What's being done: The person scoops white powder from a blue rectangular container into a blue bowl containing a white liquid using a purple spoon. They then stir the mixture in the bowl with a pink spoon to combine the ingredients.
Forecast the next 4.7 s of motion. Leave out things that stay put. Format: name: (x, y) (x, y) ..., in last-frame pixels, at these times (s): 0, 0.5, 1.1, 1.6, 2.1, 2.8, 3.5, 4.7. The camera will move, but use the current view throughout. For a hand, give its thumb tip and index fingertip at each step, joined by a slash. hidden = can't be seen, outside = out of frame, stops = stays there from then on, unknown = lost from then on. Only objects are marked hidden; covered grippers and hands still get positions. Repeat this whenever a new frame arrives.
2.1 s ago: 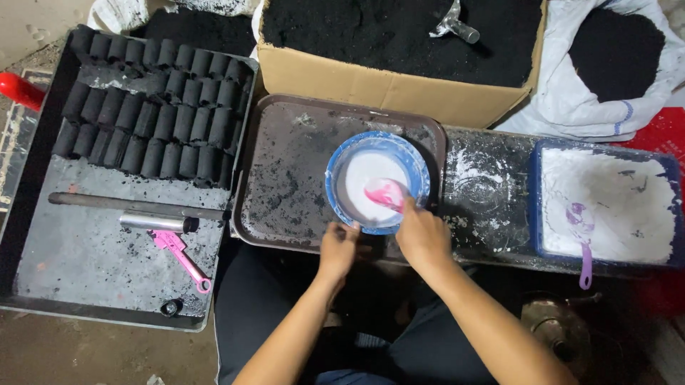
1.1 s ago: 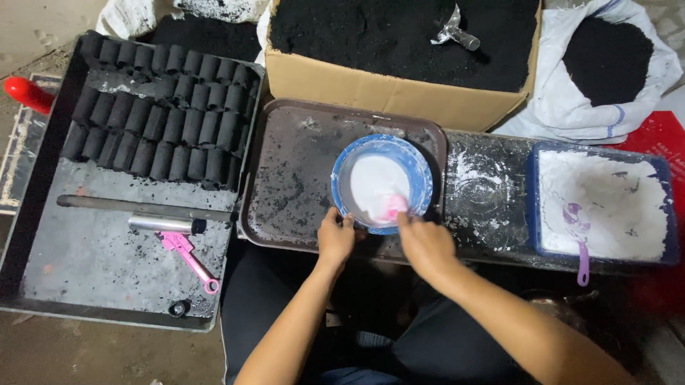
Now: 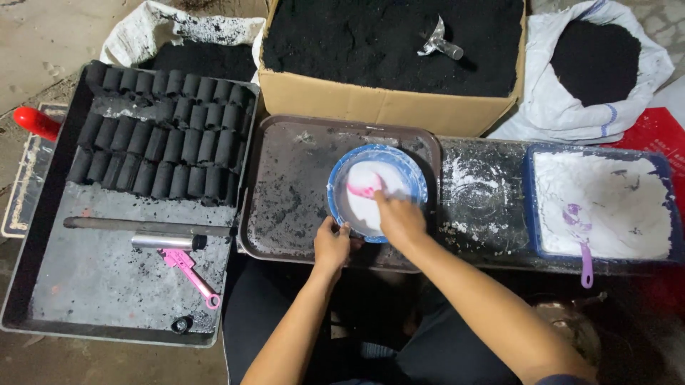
pink plastic spoon: (369, 190) (395, 198) (400, 205) (385, 221) (365, 203) (367, 203) (370, 192) (403, 210)
right hand: (385, 213)/(377, 201) (408, 218)/(402, 208) (415, 226)/(408, 215) (404, 242)/(393, 232) (384, 226)/(372, 214) (381, 227)/(373, 215) (381, 219)/(374, 204) (414, 240)/(407, 218)

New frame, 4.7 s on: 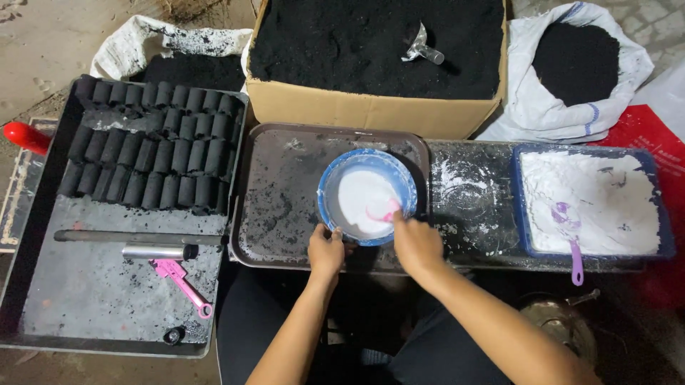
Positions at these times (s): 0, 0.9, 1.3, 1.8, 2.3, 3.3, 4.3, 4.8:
pink plastic spoon: (389, 213) (384, 209) (364, 188) (382, 225) (390, 193) (364, 191) (387, 207) (360, 179)
left hand: (338, 227)/(342, 230) (339, 230)/(335, 232) (339, 231)/(338, 234) (337, 229)/(335, 230) (361, 230)/(344, 230) (351, 232)/(344, 227) (351, 232)/(341, 228) (357, 231)/(338, 227)
right hand: (400, 242)/(394, 220) (410, 233)/(396, 217) (381, 216)/(374, 197) (411, 240)/(393, 226) (403, 228)/(397, 213) (387, 203)/(377, 198) (414, 218)/(403, 213) (382, 198)/(372, 186)

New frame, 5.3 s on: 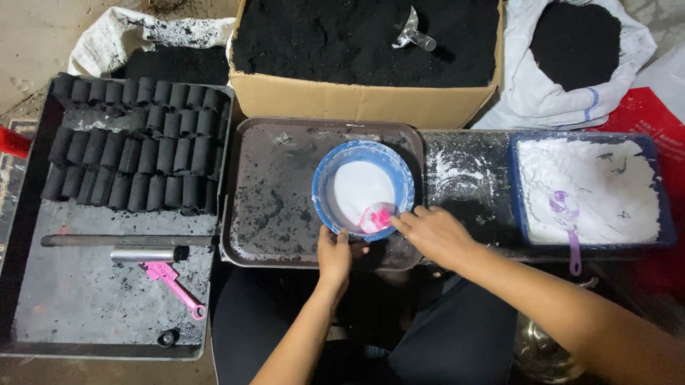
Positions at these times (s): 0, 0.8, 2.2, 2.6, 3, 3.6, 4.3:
pink plastic spoon: (381, 218) (368, 174) (365, 201) (370, 182) (378, 177) (356, 173) (348, 186)
left hand: (343, 228)/(330, 222) (345, 233)/(345, 230) (349, 236)/(339, 230) (345, 232)/(327, 229) (345, 233)/(328, 228) stops
right hand: (411, 230)/(398, 224) (397, 188)/(381, 177) (381, 207)/(371, 207) (395, 196)/(387, 186) (411, 189)/(398, 184) (382, 199)/(371, 181) (373, 198)/(357, 190)

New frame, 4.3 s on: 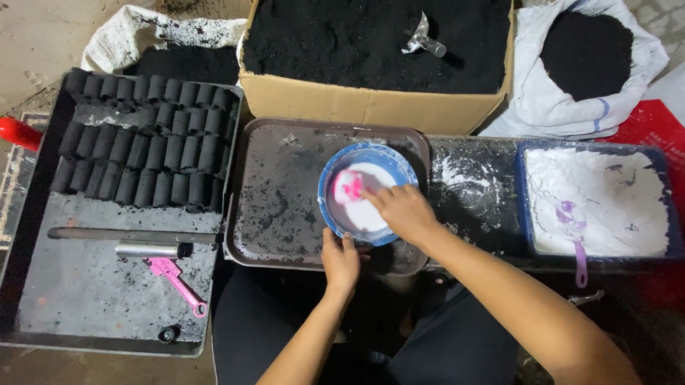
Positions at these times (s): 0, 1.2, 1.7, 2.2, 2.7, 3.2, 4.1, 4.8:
pink plastic spoon: (353, 188) (369, 202) (375, 183) (381, 177) (385, 162) (365, 219) (366, 176) (398, 207)
right hand: (379, 201)/(363, 193) (386, 207)/(378, 204) (400, 198)/(393, 187) (413, 188)/(402, 183) (417, 174)/(403, 168) (391, 232)/(374, 221) (389, 184)/(379, 180) (420, 216)/(412, 220)

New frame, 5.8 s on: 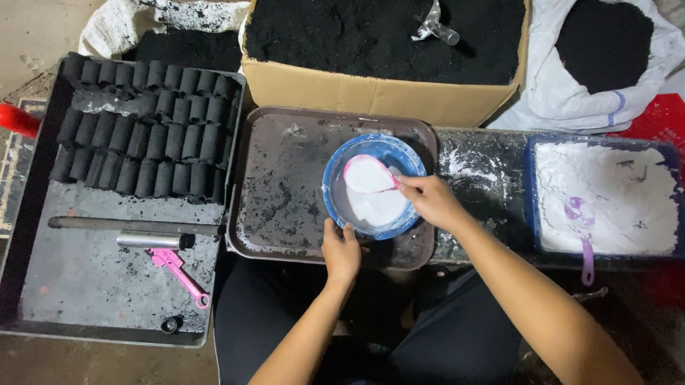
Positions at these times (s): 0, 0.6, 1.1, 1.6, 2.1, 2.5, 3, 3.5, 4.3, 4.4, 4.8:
pink plastic spoon: (377, 178) (390, 164) (386, 162) (379, 219) (361, 188) (407, 181) (384, 203) (375, 183) (393, 172) (398, 169) (398, 167)
left hand: (346, 225)/(334, 220) (344, 223)/(328, 218) (346, 225)/(330, 220) (349, 227)/(343, 223) (352, 231)/(348, 226) (351, 229)/(346, 224) (354, 231)/(349, 227) (351, 230)/(346, 227) (347, 225)/(332, 221) (347, 225)/(332, 221) (348, 225)/(341, 222)
right hand: (403, 185)/(395, 179) (423, 178)/(414, 171) (411, 181)/(399, 168) (409, 237)/(392, 220) (384, 194)/(371, 189) (430, 188)/(428, 186) (410, 218)/(389, 206) (398, 198)/(386, 189) (429, 180)/(414, 175) (435, 179)/(418, 172) (423, 173)/(423, 171)

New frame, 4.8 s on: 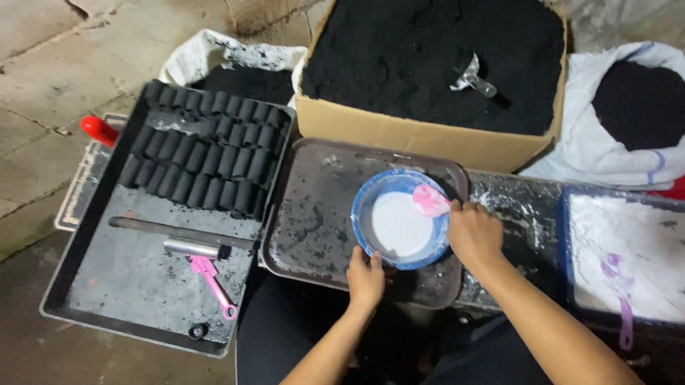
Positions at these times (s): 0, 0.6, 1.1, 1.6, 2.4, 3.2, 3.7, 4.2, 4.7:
pink plastic spoon: (433, 202) (396, 217) (435, 220) (429, 223) (402, 221) (425, 201) (389, 222) (396, 212) (429, 214)
left hand: (380, 252)/(373, 249) (383, 251)/(362, 249) (372, 239)/(364, 248) (377, 233)/(358, 224) (370, 242)/(370, 237) (364, 240)/(353, 234) (365, 244)/(366, 242) stops
right hand: (458, 211)/(458, 210) (408, 232)/(410, 235) (461, 230)/(456, 223) (452, 225)/(456, 234) (421, 232)/(409, 231) (457, 209)/(444, 204) (419, 233)/(402, 221) (421, 212)/(412, 208) (458, 214)/(457, 215)

